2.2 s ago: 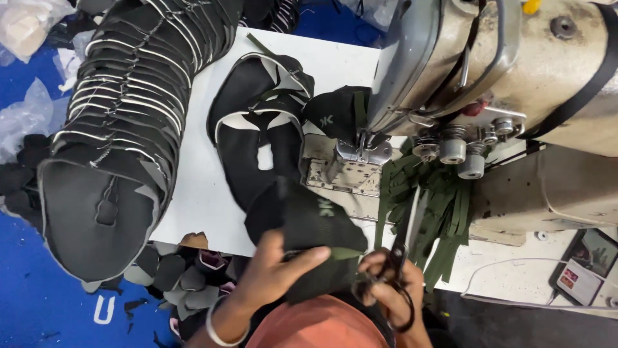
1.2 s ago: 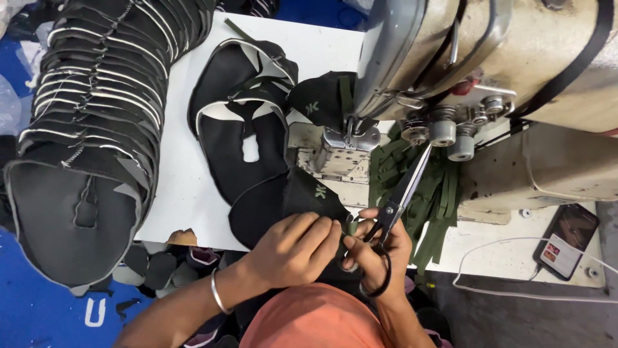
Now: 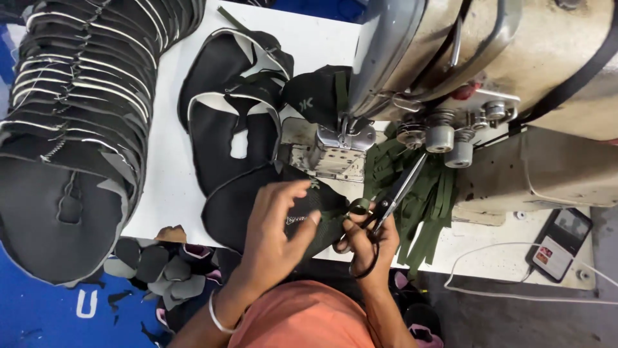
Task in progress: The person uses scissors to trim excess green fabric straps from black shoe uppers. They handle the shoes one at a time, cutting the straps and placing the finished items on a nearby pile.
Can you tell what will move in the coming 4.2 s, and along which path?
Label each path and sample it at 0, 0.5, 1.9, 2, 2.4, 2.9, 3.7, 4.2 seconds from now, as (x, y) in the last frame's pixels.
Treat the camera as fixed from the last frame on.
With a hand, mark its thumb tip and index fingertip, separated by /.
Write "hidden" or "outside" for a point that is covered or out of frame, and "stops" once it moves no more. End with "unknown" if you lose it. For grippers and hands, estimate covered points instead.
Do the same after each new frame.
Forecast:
metal scissors with black handles: (383, 209) (414, 255) (393, 235) (390, 235) (385, 238) (375, 246) (358, 203) (367, 214)
black shoe upper with logo: (261, 211) (274, 205) (267, 192) (269, 191) (281, 197) (291, 209) (307, 202) (299, 192)
green fabric strap: (355, 208) (343, 219) (351, 218) (352, 218) (350, 220) (335, 227) (317, 248) (319, 251)
left hand: (314, 209)/(301, 184) (297, 230)/(298, 212) (305, 225)/(307, 195) (306, 224)/(309, 195) (304, 231)/(307, 204) (281, 232)/(287, 210) (301, 227)/(292, 185) (309, 246)/(306, 240)
right hand: (350, 224)/(363, 207) (371, 253)/(394, 232) (403, 237)/(417, 216) (404, 236)/(414, 215) (390, 239)/(401, 215) (379, 252)/(389, 233) (331, 236)/(337, 239) (331, 235)/(338, 232)

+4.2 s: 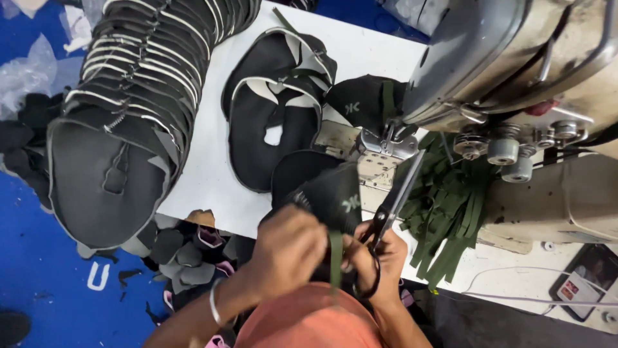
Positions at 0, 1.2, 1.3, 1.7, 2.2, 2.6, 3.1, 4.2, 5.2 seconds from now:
metal scissors with black handles: (382, 220) (372, 307) (367, 305) (363, 295) (358, 285) (389, 287) (377, 216) (363, 291) (414, 237)
black shoe upper with logo: (319, 193) (311, 173) (312, 173) (314, 174) (297, 159) (279, 173) (334, 187) (326, 184) (329, 200)
green fabric strap: (335, 253) (303, 246) (306, 246) (311, 248) (312, 272) (274, 254) (312, 235) (286, 245) (288, 253)
left hand: (327, 246)/(326, 240) (313, 211)/(303, 203) (317, 210)/(304, 201) (321, 214)/(308, 203) (316, 243)/(316, 237) (286, 211)/(271, 207) (305, 202)/(301, 199) (327, 216)/(320, 209) (326, 240)/(319, 230)
right hand: (346, 238)/(352, 236) (380, 334)/(360, 332) (375, 336)/(354, 334) (382, 329)/(348, 311) (377, 312)/(339, 301) (371, 320)/(358, 300) (355, 236)/(354, 246) (380, 324)/(350, 325) (385, 259)/(383, 251)

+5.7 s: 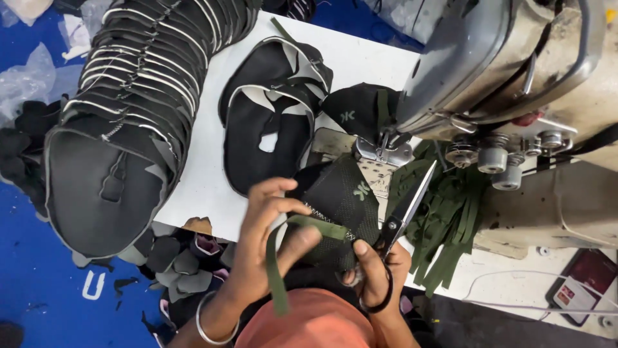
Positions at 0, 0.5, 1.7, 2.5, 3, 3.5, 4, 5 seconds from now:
metal scissors with black handles: (393, 227) (383, 294) (366, 281) (407, 236) (410, 242) (366, 286) (387, 237) (377, 222)
black shoe upper with logo: (333, 208) (333, 207) (332, 209) (337, 218) (335, 219) (297, 205) (323, 229) (107, 208)
green fabric strap: (275, 237) (285, 238) (295, 254) (234, 149) (259, 165) hidden hidden hidden
left hand: (312, 231)/(306, 215) (316, 214)/(308, 210) (313, 223)/(306, 222) (261, 201)/(262, 193) (251, 148)/(251, 161) (408, 220)/(416, 188) (340, 280)/(343, 265) (121, 159)/(94, 156)
right hand: (358, 244)/(355, 252) (391, 323)/(362, 325) (363, 312)/(345, 307) (367, 248)/(375, 253) (385, 251)/(384, 256) (358, 255)/(352, 251) (371, 256)/(364, 255) (361, 236)/(357, 241)

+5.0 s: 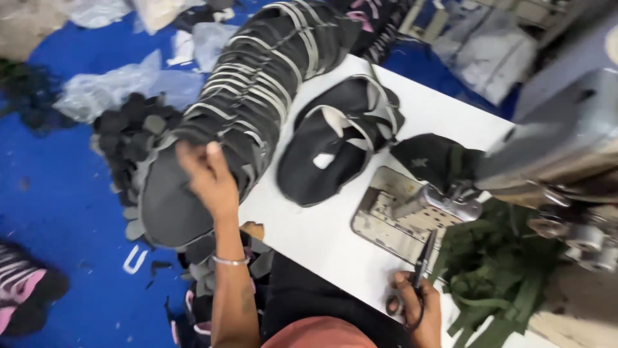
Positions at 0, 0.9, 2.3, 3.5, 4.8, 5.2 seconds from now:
metal scissors with black handles: (420, 269) (413, 318) (403, 313) (404, 309) (439, 344) (442, 280)
black shoe upper with white lining: (322, 157) (350, 204) (384, 243) (390, 238) (377, 221) (381, 232)
left hand: (216, 148)/(194, 141) (354, 218)/(357, 199) (390, 259)/(400, 234) (382, 243)/(392, 226) (352, 216)/(370, 201) (396, 256)/(399, 245)
right hand: (401, 278)/(395, 283) (392, 333)/(391, 312) (438, 346)/(380, 334) outside/(378, 345) outside/(392, 344) (432, 289)/(422, 271)

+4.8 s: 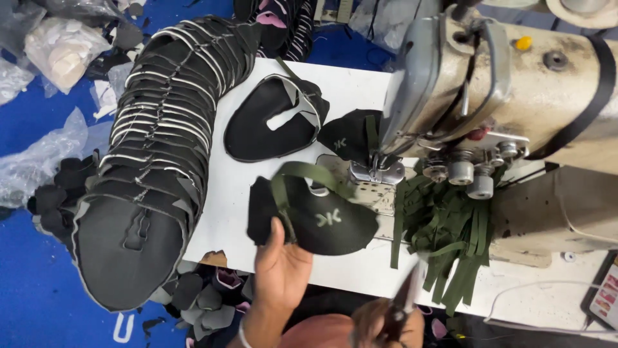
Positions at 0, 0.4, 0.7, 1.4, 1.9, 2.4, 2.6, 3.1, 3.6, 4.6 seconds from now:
metal scissors with black handles: (401, 307) (391, 244) (407, 240) (397, 237) (392, 253) (363, 308) (358, 304) (350, 310) (342, 313) (350, 307)
black shoe upper with white lining: (311, 215) (323, 221) (318, 235) (324, 236) (315, 234) (311, 235) (314, 235) (314, 237) (312, 236) (319, 238)
left hand: (281, 220)/(295, 199) (331, 244)/(333, 231) (304, 344)/(290, 334) (286, 280)/(295, 254) (277, 223)/(294, 225) (272, 195)/(288, 216) (278, 196)/(295, 215) (272, 205)/(293, 219) (272, 209)/(294, 219) (291, 210)/(301, 223)
right hand: (398, 342)/(362, 324) (384, 257)/(373, 243) (373, 261)/(385, 245) (372, 257)/(380, 252) (368, 278)/(375, 272) (396, 327)/(358, 339) (394, 328)/(348, 340) (377, 331)/(337, 337) (374, 327)/(328, 332) (386, 323)/(339, 325)

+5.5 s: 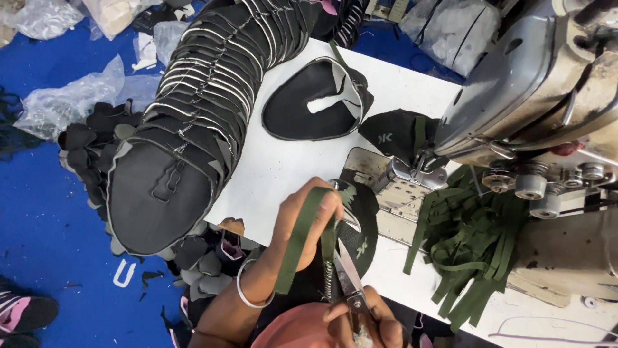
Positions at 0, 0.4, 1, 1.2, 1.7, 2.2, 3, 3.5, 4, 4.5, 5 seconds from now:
metal scissors with black handles: (355, 302) (349, 305) (422, 263) (373, 242) (380, 237) (413, 231) (407, 281) (412, 267) (404, 263) (394, 262) (407, 245)
black shoe upper with white lining: (351, 229) (353, 230) (320, 210) (317, 240) (309, 207) (340, 212) (313, 204) (318, 208) (314, 202) (343, 234) (344, 213)
left hand: (333, 197)/(337, 210) (333, 200)/(337, 212) (348, 235)/(361, 232) (346, 217)/(346, 214) (344, 252)/(332, 235) (306, 227)/(288, 226) (343, 239)/(348, 224) (351, 242)/(359, 230) (336, 235)/(339, 219) (352, 239)/(352, 221) (381, 261)/(379, 223)
right hand: (400, 324)/(337, 313) (369, 336)/(330, 308) (377, 287)/(394, 243) (351, 264)/(357, 250) (353, 257)/(353, 252) (379, 249)/(383, 243) (390, 277)/(414, 262) (412, 271)/(431, 251) (408, 272)/(421, 250) (369, 280)/(373, 267) (374, 262)/(378, 253)

